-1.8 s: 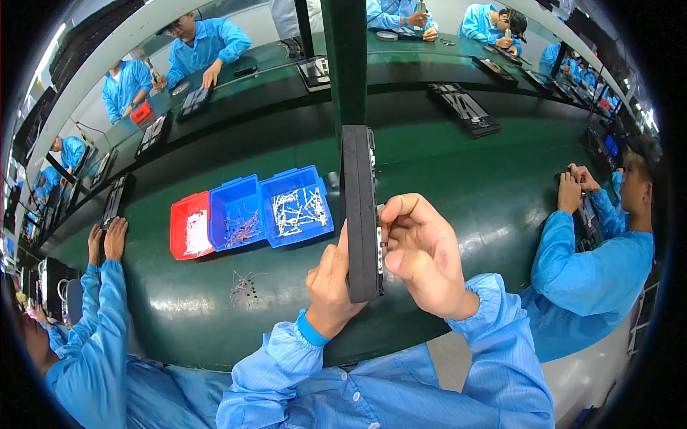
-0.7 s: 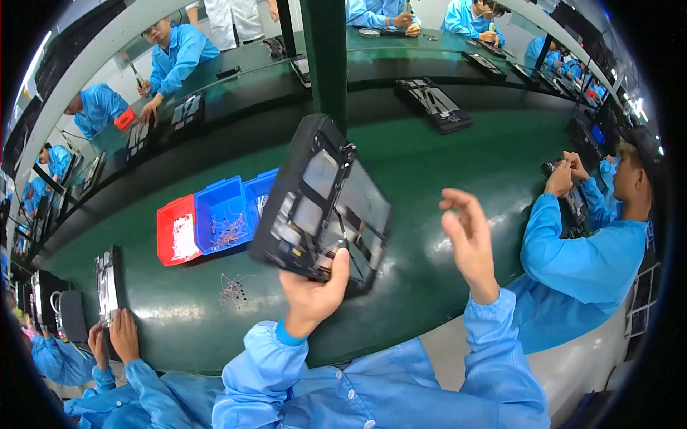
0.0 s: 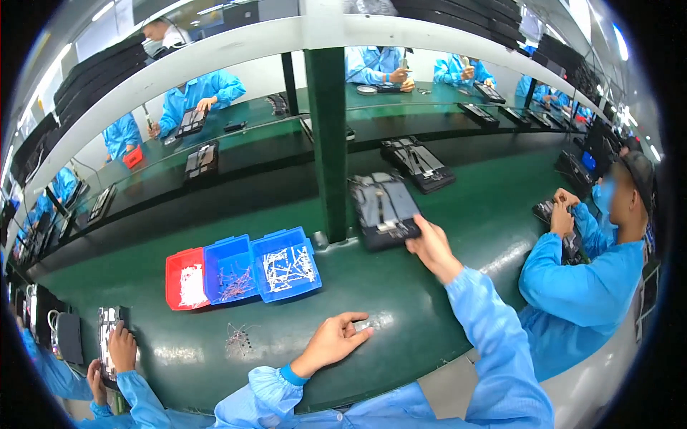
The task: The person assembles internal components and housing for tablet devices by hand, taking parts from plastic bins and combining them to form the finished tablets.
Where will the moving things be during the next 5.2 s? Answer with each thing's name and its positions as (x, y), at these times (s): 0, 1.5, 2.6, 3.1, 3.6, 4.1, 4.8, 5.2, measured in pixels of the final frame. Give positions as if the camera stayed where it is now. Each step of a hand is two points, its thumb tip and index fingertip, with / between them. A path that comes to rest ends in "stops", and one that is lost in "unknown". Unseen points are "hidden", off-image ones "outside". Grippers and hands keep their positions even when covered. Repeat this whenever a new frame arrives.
open tablet assembly in black tray: (384, 210) (285, 215) stops
open tablet assembly in black tray: (418, 163) (396, 255) (390, 314) (385, 320) (364, 353) stops
small wired component: hidden (240, 332) (211, 311) (285, 335) (350, 354) (317, 348) stops
left hand: (371, 332)/(364, 317) (241, 338)/(237, 332) (210, 313)/(215, 313) (280, 332)/(280, 330) (347, 356)/(347, 353) (311, 349)/(313, 344) stops
right hand: (419, 216)/(410, 224) (438, 286)/(435, 308) (407, 261)/(412, 249) (398, 270)/(404, 256) (371, 305)/(373, 292) (329, 363)/(320, 336) (327, 352)/(325, 348) (329, 354)/(327, 347)

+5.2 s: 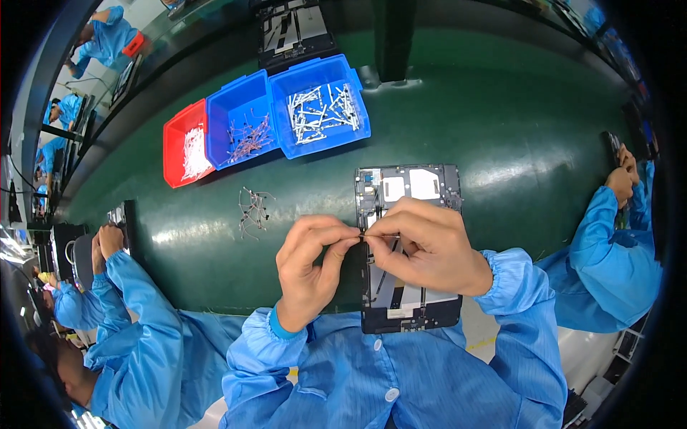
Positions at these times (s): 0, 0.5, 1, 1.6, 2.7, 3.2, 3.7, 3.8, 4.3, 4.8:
small wired component: (362, 235) (361, 216) (359, 218) (358, 217) (374, 213) (367, 200) hidden hidden hidden hidden
white button strip: hidden hidden hidden hidden hidden (325, 107) (335, 146) (347, 171) (342, 190) (377, 181)
left hand: (352, 238)/(351, 231) (352, 217)/(351, 212) (353, 218)/(350, 218) (354, 217)/(349, 220) (367, 219)/(360, 210) (363, 204)/(358, 196) (321, 174)/(323, 170) (329, 177)/(332, 172) (332, 180)/(336, 184) (199, 152)/(206, 151)
right hand: (375, 245)/(374, 236) (377, 221)/(377, 214) (377, 226)/(375, 219) (377, 226)/(376, 219) (387, 213)/(391, 208) (339, 112)/(341, 111) (345, 147)/(348, 146) (352, 169)/(356, 170) (353, 194)/(353, 192) (380, 179)/(381, 174)

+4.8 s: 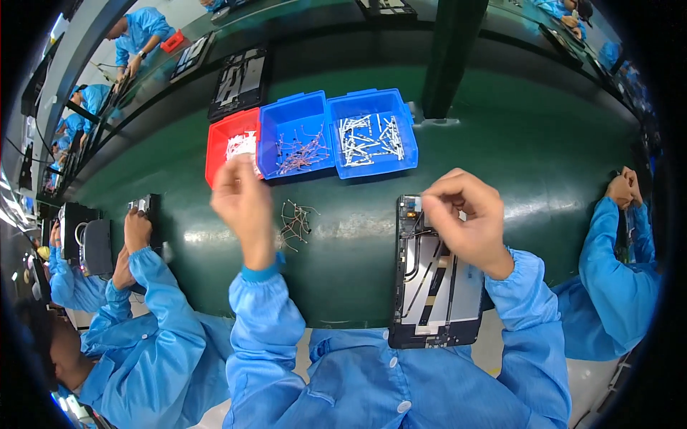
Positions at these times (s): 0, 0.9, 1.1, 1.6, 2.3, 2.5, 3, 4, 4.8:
open tablet assembly in black tray: (438, 273) (454, 272) (468, 158) (447, 159) (469, 165) (470, 165) (474, 165) (516, 167) (514, 222)
white button strip: (423, 206) (484, 233) (543, 208) (509, 217) (513, 221) (510, 222) (505, 219) (511, 217) hidden
left hand: (251, 158)/(257, 159) (449, 270)/(449, 267) (467, 221)/(462, 214) (447, 218)/(447, 197) (455, 221)/(455, 195) (455, 222)/(455, 195) (454, 219)/(455, 192) (457, 220)/(455, 173) (486, 226)/(483, 228)
right hand: (426, 204)/(427, 200) (492, 233)/(492, 232) (551, 202)/(547, 204) (513, 213)/(517, 211) (517, 222)/(524, 226) (516, 222)/(521, 226) (515, 209)/(515, 202) (514, 227)/(525, 172) (550, 275)/(527, 253)

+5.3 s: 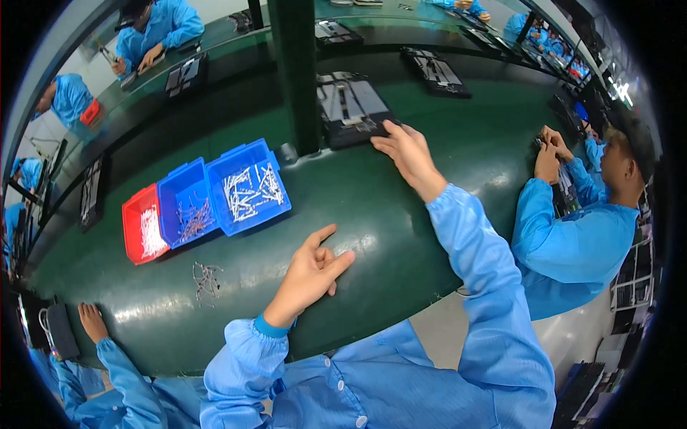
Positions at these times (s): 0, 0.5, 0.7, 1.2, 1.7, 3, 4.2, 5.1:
open tablet assembly in black tray: (352, 107) (242, 132) stops
open tablet assembly in black tray: (435, 71) (421, 68) (419, 61) (415, 100) (396, 222) (347, 294) stops
small wired component: hidden hidden hidden hidden (219, 284) (315, 288) (291, 282) (298, 279)
left hand: (356, 256)/(334, 231) (348, 255)/(343, 235) (354, 254)/(349, 236) (192, 293)/(187, 283) (218, 293)/(214, 285) (319, 292)/(317, 288) (288, 287)/(283, 278) (292, 280)/(290, 281)
right hand: (389, 121)/(384, 124) (448, 81)/(440, 80) (445, 67)/(440, 74) (426, 121)/(420, 122) (420, 304)/(414, 300) (353, 236)/(359, 214) (304, 289)/(299, 279) (313, 285)/(310, 278)

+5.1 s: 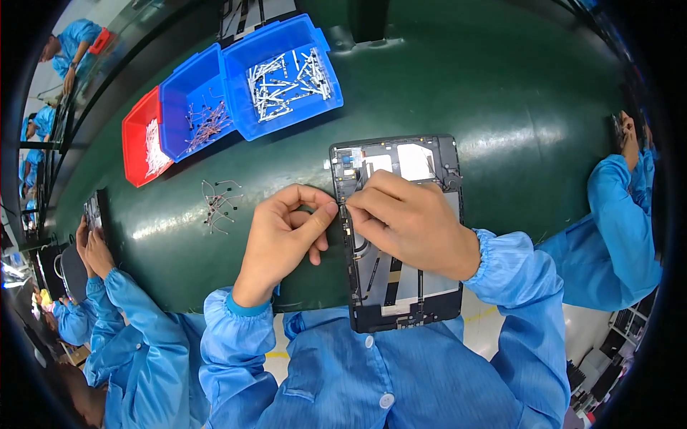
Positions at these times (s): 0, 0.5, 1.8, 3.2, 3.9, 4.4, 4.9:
open tablet assembly in black tray: (399, 234) (399, 234) (399, 234) (399, 234) (399, 234) (413, 177) (358, 83)
small wired component: (342, 205) (340, 205) (351, 192) hidden hidden hidden hidden
white button strip: hidden hidden hidden (314, 196) (427, 184) (532, 129) (478, 196)
left hand: (334, 206)/(330, 205) (331, 207)/(332, 207) (346, 199)/(335, 194) (301, 181)/(308, 190) (344, 275)/(314, 215) (428, 215)/(422, 210) (391, 166)/(380, 137)
right hand: (362, 217)/(361, 208) (362, 219)/(359, 208) (284, 94)/(289, 89) (329, 201)/(326, 197) (433, 180)/(436, 179) (543, 132)/(541, 135) (494, 199)/(503, 184)

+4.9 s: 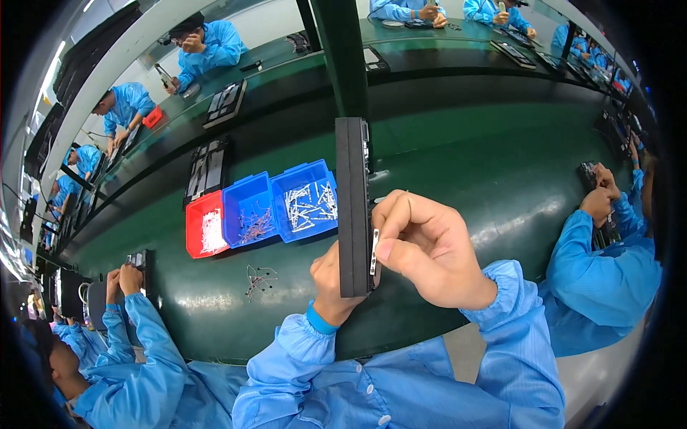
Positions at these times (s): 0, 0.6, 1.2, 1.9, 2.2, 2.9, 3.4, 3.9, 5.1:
open tablet assembly in black tray: (355, 207) (357, 207) (359, 208) (364, 213) (364, 213) (365, 210) (366, 210) (368, 210) (447, 214)
left hand: (376, 260)/(367, 242) (380, 254)/(368, 236) (381, 256)/(367, 234) (380, 260)/(370, 236) (382, 254)/(367, 231) (377, 254)/(359, 221) (382, 256)/(356, 215) (379, 255)/(358, 216) (395, 279)/(389, 264)
right hand: (381, 251)/(386, 246) (382, 243)/(383, 241) (380, 246)/(386, 246) (387, 248)/(391, 251) (387, 234)/(385, 230) (385, 250)/(386, 214) (387, 272)/(391, 222) (390, 250)/(390, 215) (499, 244)/(483, 254)

